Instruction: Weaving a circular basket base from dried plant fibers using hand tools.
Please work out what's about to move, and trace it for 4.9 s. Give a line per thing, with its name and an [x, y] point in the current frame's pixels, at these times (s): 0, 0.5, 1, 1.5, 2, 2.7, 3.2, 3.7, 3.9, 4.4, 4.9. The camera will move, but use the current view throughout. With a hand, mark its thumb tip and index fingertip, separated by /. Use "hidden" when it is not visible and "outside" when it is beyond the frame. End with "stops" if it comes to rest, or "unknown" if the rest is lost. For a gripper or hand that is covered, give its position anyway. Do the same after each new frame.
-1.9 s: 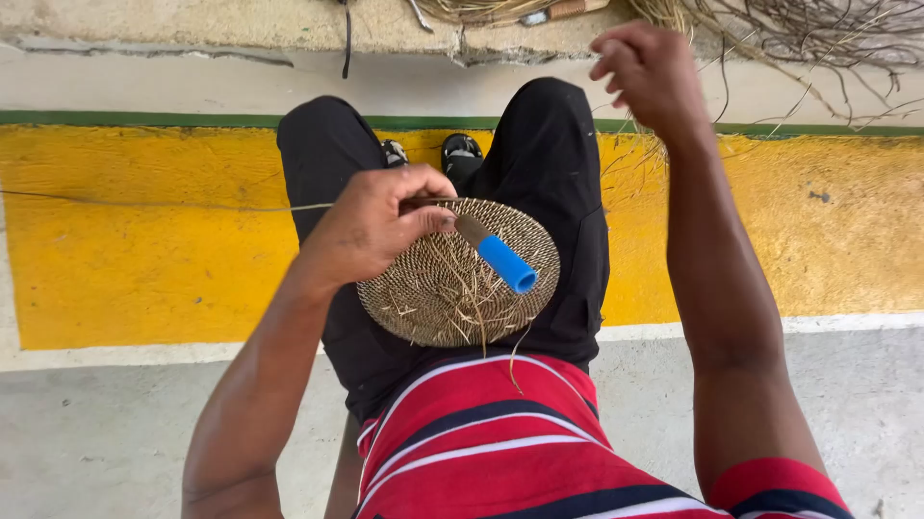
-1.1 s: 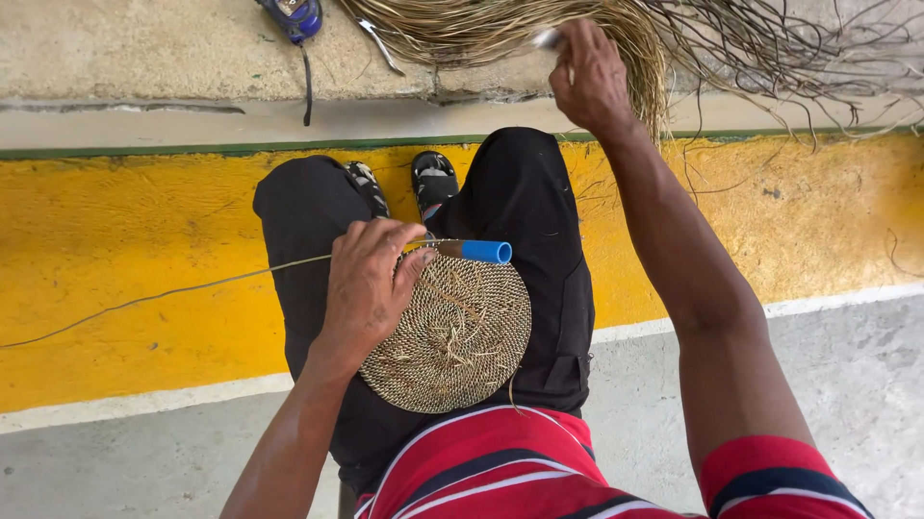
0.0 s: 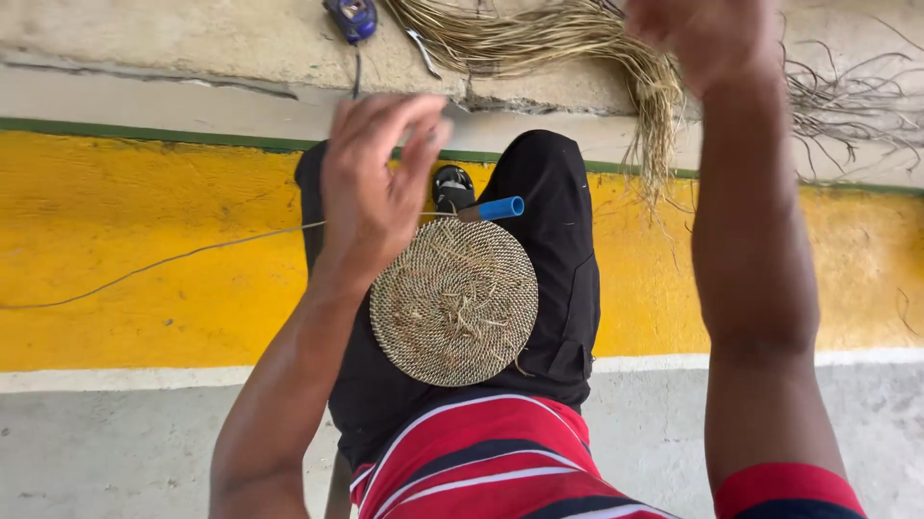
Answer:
round woven basket base: [453, 300] [453, 300] [453, 300] [453, 300] [453, 300] [453, 300] [453, 300] [427, 281] [448, 286] [500, 258] [488, 265]
blue-handled awl: [491, 211] [491, 211] [491, 211] [491, 211] [491, 211] [491, 211] [491, 211] [491, 211] [491, 211] [561, 313] [517, 353]
small wooden-handled knife: hidden [560, 252] [558, 267] [556, 285] [534, 179] [517, 104] [555, 104] [555, 104] hidden hidden hidden
thin tan weaving fiber strand: hidden [411, 136] [546, 351] [520, 380] [523, 378] [476, 408] [508, 350] [473, 315] [457, 301] [559, 205] [538, 270]
left hand: [446, 126]/[440, 98] [352, 35]/[376, 53] [463, 213]/[466, 214] [493, 291]/[492, 293] [487, 324]/[485, 334] [413, 317]/[418, 323] [478, 275]/[473, 249] [419, 198]/[407, 205] [449, 214]/[440, 214] [511, 238]/[506, 229] [512, 224]/[497, 216]
right hand: [643, 4]/[639, 21] [520, 257]/[525, 254] [610, 258]/[579, 227] [543, 267]/[525, 235] [561, 265]/[547, 251] [521, 102]/[522, 86] [541, 276]/[535, 290] unknown

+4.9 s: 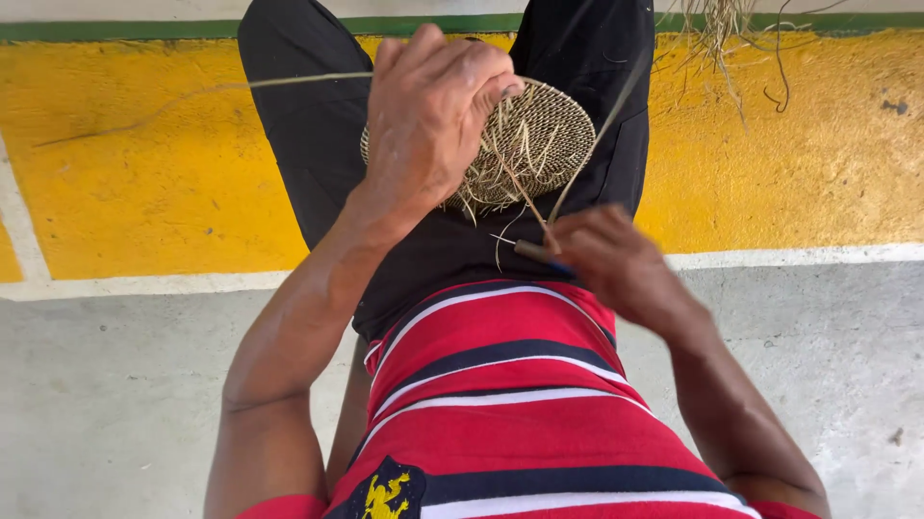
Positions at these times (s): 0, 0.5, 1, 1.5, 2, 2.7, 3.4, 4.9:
round woven basket base: [488, 144] [505, 163] [503, 168] [502, 173] [499, 175] [498, 185] [499, 220] [495, 208]
thin tan weaving fiber strand: [585, 159] [661, 110] [659, 107] [653, 102] [667, 122] [665, 109] [651, 161] [640, 214]
left hand: [525, 88]/[505, 79] [501, 122]/[498, 106] [498, 132]/[496, 115] [500, 140]/[499, 121] [496, 145]/[497, 126] [498, 143]/[519, 133] [493, 211]/[491, 188] [509, 214]/[462, 199]
right hand: [573, 254]/[564, 245] [537, 160]/[549, 157] [527, 165]/[541, 161] [521, 155]/[540, 153] [517, 151]/[537, 153] [511, 153]/[528, 155] [508, 212]/[529, 210] [535, 215]/[533, 196]

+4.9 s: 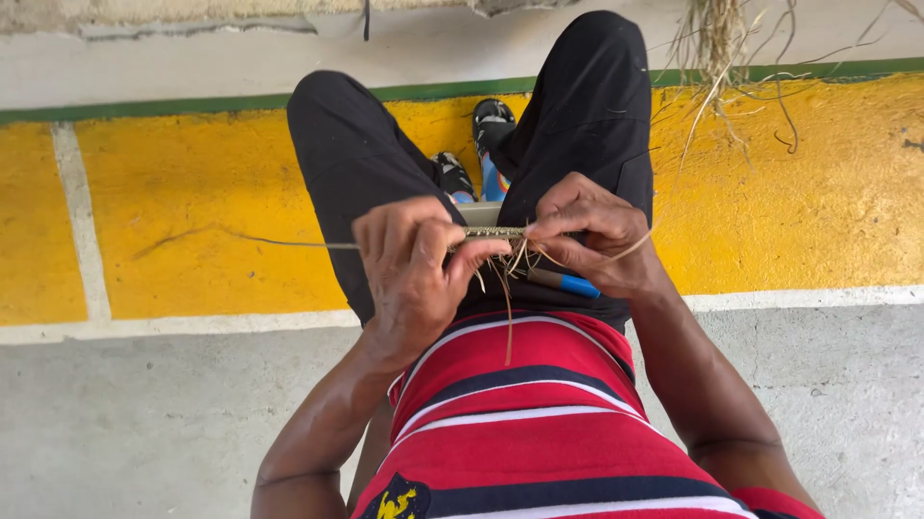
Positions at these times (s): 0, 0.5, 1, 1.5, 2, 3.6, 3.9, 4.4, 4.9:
round woven basket base: [494, 242] [500, 213] [496, 203] [489, 204] [493, 203] [499, 200] stops
thin tan weaving fiber strand: [635, 245] [681, 175] [520, 145] [578, 73] [535, 149] hidden [531, 137] [527, 90] hidden
left hand: [509, 248]/[464, 235] [516, 199]/[508, 189] [517, 181]/[514, 171] [527, 185]/[516, 178] [530, 168]/[526, 164] [522, 155]/[521, 149] [533, 153]/[521, 151] [534, 150]/[523, 147] [536, 144]/[534, 135]
right hand: [537, 247]/[533, 231] [538, 183]/[528, 177] [585, 37]/[549, 90] outside [549, 77]/[536, 83] unknown

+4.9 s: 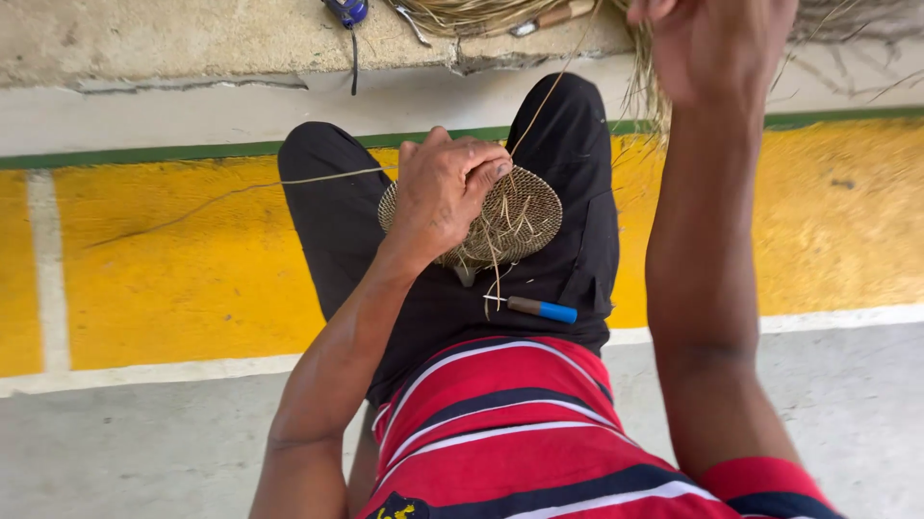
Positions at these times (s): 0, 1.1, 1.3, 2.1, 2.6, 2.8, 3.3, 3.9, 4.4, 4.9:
round woven basket base: [482, 215] [474, 222] [472, 232] [474, 228] [480, 229] [480, 235] [478, 242] [480, 241] [478, 233] [489, 238]
thin tan weaving fiber strand: hidden [497, 109] [450, 118] [504, 117] [631, 253] [639, 265] [678, 219] [507, 169] [520, 145] [515, 139]
left hand: [511, 167]/[508, 162] [498, 150]/[498, 166] [503, 164]/[504, 165] [505, 199]/[498, 171] [506, 204]/[505, 166] [503, 213]/[504, 170] [494, 215]/[504, 180] [491, 213]/[501, 181] [497, 215]/[494, 201] [495, 217]/[526, 187]

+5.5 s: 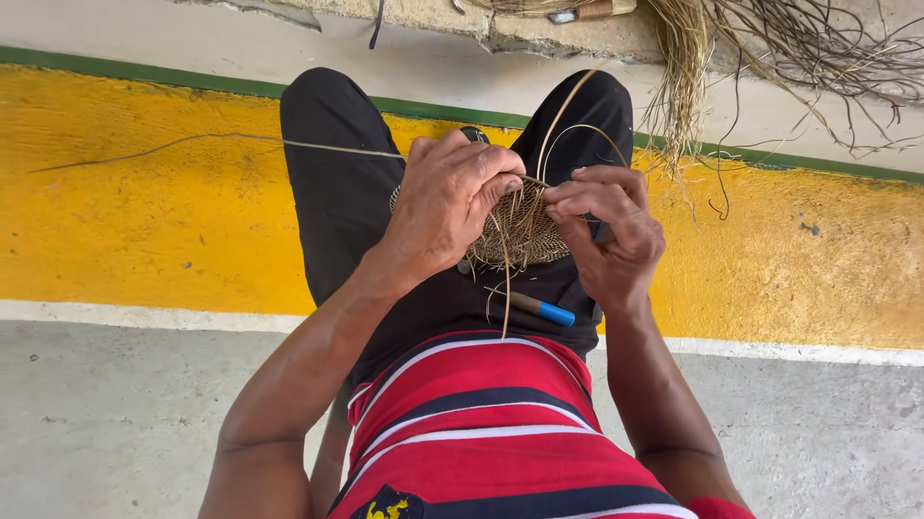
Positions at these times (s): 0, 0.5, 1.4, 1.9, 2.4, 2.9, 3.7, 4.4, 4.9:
round woven basket base: [502, 226] [503, 227] [517, 230] [519, 237] [502, 231] [506, 232] [512, 233] [515, 241] [524, 232]
thin tan weaving fiber strand: [563, 110] [562, 109] [614, 63] [601, 121] [574, 51] [607, 108] [599, 199] [579, 118] [532, 158]
left hand: [522, 186]/[520, 169] [522, 187]/[518, 174] [520, 190]/[533, 174] [522, 198]/[534, 188] [511, 186]/[541, 167] [519, 198]/[546, 180] [515, 218]/[549, 200] [520, 226]/[554, 208] [519, 218]/[556, 204]
right hand: [548, 206]/[561, 206] [545, 200]/[562, 201] [560, 203]/[566, 191] [560, 159]/[554, 172] [529, 230]/[536, 209] [551, 216]/[555, 203] [580, 93]/[556, 126] [534, 163]/[526, 183] [560, 33]/[568, 80]

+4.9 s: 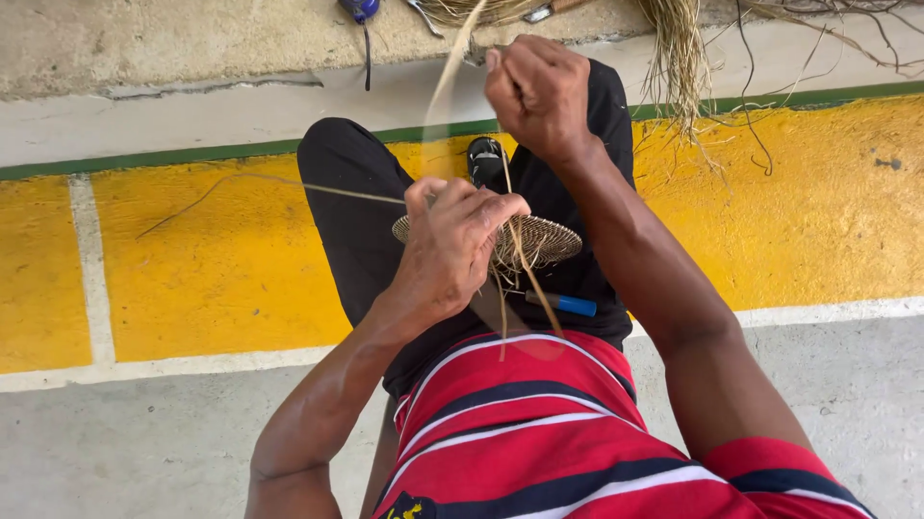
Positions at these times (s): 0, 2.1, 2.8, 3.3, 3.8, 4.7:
thin tan weaving fiber strand: [507, 170] hidden [533, 123] [546, 135] [552, 143] [575, 127]
left hand: [496, 228]/[523, 208] [509, 210]/[515, 198] [494, 204]/[512, 183] [494, 206]/[514, 183] [496, 213]/[514, 185] [514, 228]/[529, 209]

